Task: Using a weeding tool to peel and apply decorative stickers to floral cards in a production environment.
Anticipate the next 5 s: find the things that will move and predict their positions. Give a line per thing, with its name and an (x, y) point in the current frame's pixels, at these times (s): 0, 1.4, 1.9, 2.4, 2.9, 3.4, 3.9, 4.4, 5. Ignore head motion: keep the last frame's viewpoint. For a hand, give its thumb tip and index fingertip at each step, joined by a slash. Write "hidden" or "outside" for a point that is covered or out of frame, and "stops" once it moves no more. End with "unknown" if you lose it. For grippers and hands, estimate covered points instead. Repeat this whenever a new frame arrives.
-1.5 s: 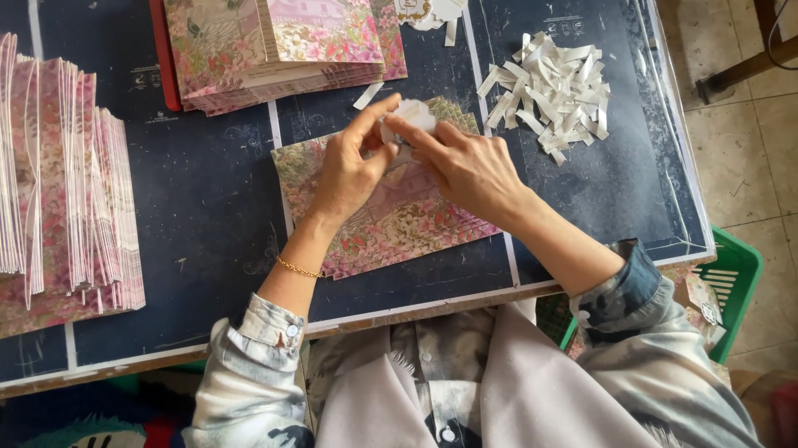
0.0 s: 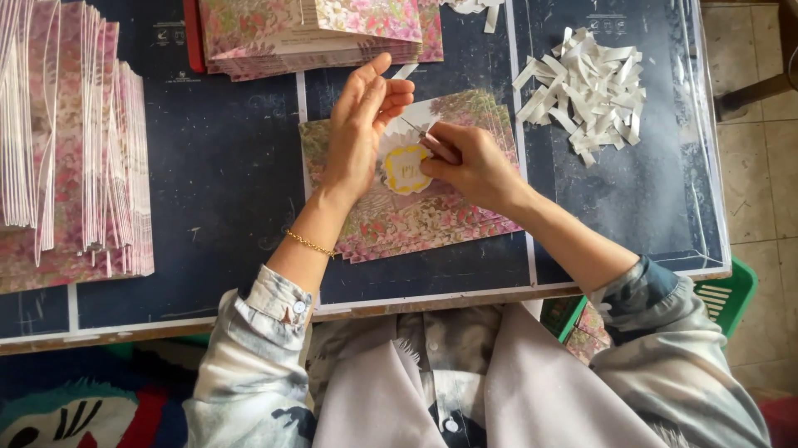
pink-handled craft knife: (431, 141) (424, 145) (417, 204) (457, 254) (476, 135) (491, 46) outside (480, 48) (457, 99)
gold-bordered white sticker: (469, 4) (469, 4) (469, 4) (469, 4) (469, 4) outside (481, 8) (460, 96) (440, 88)
floral gatefold card: (312, 17) (312, 17) outside (408, 151) (407, 171) stops
left hand: (381, 82)/(389, 57) (385, 187)/(381, 105) (268, 25)/outside (379, 201)/(372, 155) (441, 145)/(426, 145) (442, 135)/(429, 141) (440, 136)/(429, 141) (437, 118)/(426, 123) (417, 106)/(418, 132)
right hand: (423, 165)/(447, 163) (422, 171)/(423, 149) (425, 202)/(416, 178) (467, 256)/(460, 254) (492, 64)/(497, 78) (484, 9)/outside (469, 23)/outside (469, 74)/(465, 66) (527, 65)/(518, 15)

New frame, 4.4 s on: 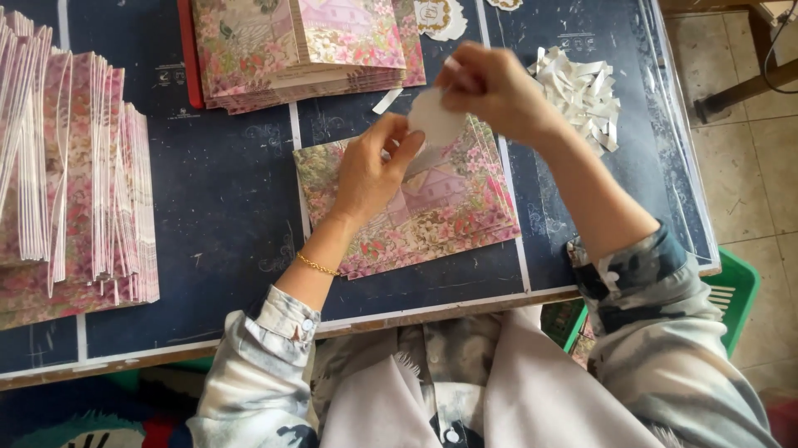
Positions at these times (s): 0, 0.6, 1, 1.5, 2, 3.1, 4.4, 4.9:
pink-handled craft knife: (459, 72) (440, 120) (427, 153) (446, 149) (426, 160) (397, 180) hidden hidden
gold-bordered white sticker: (436, 118) (416, 112) (422, 120) (407, 175) (400, 184) (398, 185) hidden hidden
floral gatefold card: (299, 32) (299, 32) (299, 32) (299, 32) (299, 32) (299, 32) (398, 179) (400, 184)
left hand: (421, 138)/(412, 143) (402, 128)/(405, 152) (402, 132)/(403, 159) (358, 108)/(379, 103) (366, 113)/(381, 103) (310, 112)/(317, 83) (428, 192)/(413, 173) (422, 153)/(415, 144)
right hand: (450, 96)/(446, 89) (502, 85)/(489, 42) (424, 153)/(439, 132) (425, 168)/(465, 167) (415, 176)/(439, 173) (408, 177)/(414, 178) (473, 110)/(479, 126) unknown

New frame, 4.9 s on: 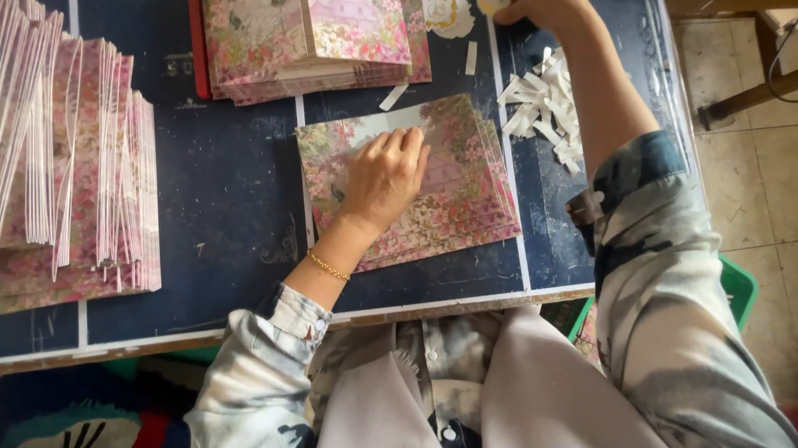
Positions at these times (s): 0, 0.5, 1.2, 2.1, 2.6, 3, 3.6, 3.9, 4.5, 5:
pink-handled craft knife: hidden hidden (437, 131) (421, 147) (413, 156) (457, 131) (447, 137) (442, 138) (435, 142) (428, 151)
gold-bordered white sticker: hidden (479, 15) (419, 118) (425, 122) (420, 126) (428, 155) (416, 166) (410, 171) stops
left hand: (424, 146)/(418, 137) (405, 124)/(410, 135) (397, 130)/(383, 78) (424, 143)/(405, 112) (409, 152)/(405, 115) (359, 121)/(354, 121) (392, 130)/(373, 121) (376, 167)/(380, 142) (394, 189)/(381, 140) (391, 189)/(380, 142)

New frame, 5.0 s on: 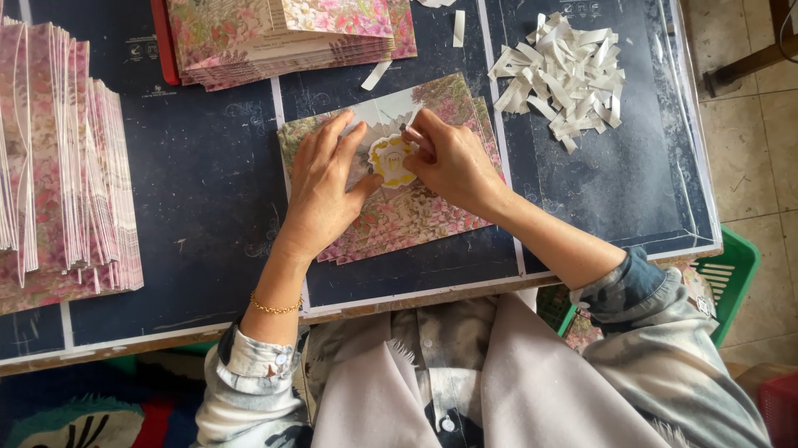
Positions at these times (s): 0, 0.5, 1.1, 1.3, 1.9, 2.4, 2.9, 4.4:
pink-handled craft knife: (416, 136) (397, 160) (404, 214) (425, 272) (455, 72) outside outside (470, 83)
gold-bordered white sticker: outside outside outside outside outside outside outside (411, 103)
floral gatefold card: (281, 16) (279, 10) (367, 84) (378, 142) (391, 168) stops
left hand: (379, 178)/(364, 128) (288, 56)/outside (300, 143)/(286, 93) (341, 208)/(327, 167) (404, 171)/(402, 156) (413, 125)/(403, 137) (415, 128)/(402, 138) (392, 112)/(395, 137)
right hand: (408, 164)/(413, 143) (394, 160)/(409, 160) (414, 202)/(409, 165) (444, 257)/(442, 244) (453, 76)/(471, 98) (422, 11)/outside (431, 4)/outside (474, 116)/(480, 82)

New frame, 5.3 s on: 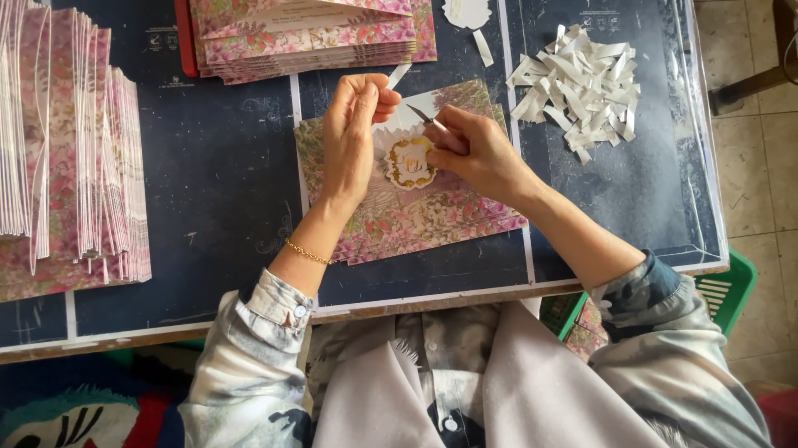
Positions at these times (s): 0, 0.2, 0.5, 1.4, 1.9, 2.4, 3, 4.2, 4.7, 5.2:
pink-handled craft knife: (439, 131) (442, 128) (438, 130) (427, 130) (417, 212) (450, 272) outside hidden (519, 92) (442, 102)
gold-bordered white sticker: (466, 10) (466, 10) (466, 10) (466, 10) (466, 10) (466, 10) (468, 3) (441, 79) (432, 84) (433, 78)
floral gatefold card: (304, 9) (304, 9) (304, 9) (304, 9) outside (408, 140) (404, 167) (412, 171) stops
left hand: (371, 87)/(389, 88) (371, 89)/(387, 88) (375, 114)/(381, 92) (390, 170)/(389, 113) (271, 6)/outside (372, 183)/(377, 139) (431, 137)/(420, 126) (425, 111)/(418, 127) (416, 102)/(396, 122) (416, 105)/(418, 84)
right hand: (428, 152)/(467, 143) (428, 153)/(470, 144) (432, 153)/(466, 146) (425, 159)/(423, 137) (423, 214)/(415, 174) (459, 263)/(462, 254) (464, 20)/(499, 8) (467, 116)/(435, 75) (507, 106)/(512, 84) (409, 125)/(449, 96)

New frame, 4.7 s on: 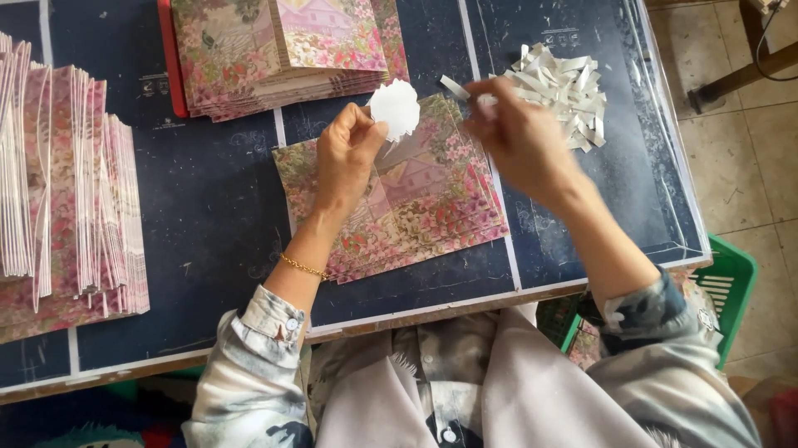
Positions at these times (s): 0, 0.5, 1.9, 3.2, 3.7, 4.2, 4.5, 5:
pink-handled craft knife: (480, 109) (409, 125) (413, 154) (424, 146) (417, 157) (405, 157) (411, 164) (403, 239)
gold-bordered white sticker: (394, 109) (392, 105) (390, 183) (395, 187) stops
left hand: (385, 126)/(368, 146) (383, 129)/(384, 110) (375, 159)/(356, 142) (369, 192)/(370, 149) (374, 194)/(370, 149) (379, 207)/(371, 150) (378, 206)/(369, 151) (248, 64)/(252, 1)
right hand: (471, 124)/(473, 103) (380, 148)/(415, 119) (408, 177)/(407, 165) (410, 183)/(401, 162) (409, 183)/(399, 166) (407, 183)/(405, 169) (410, 182)/(414, 172) (405, 230)/(399, 206)

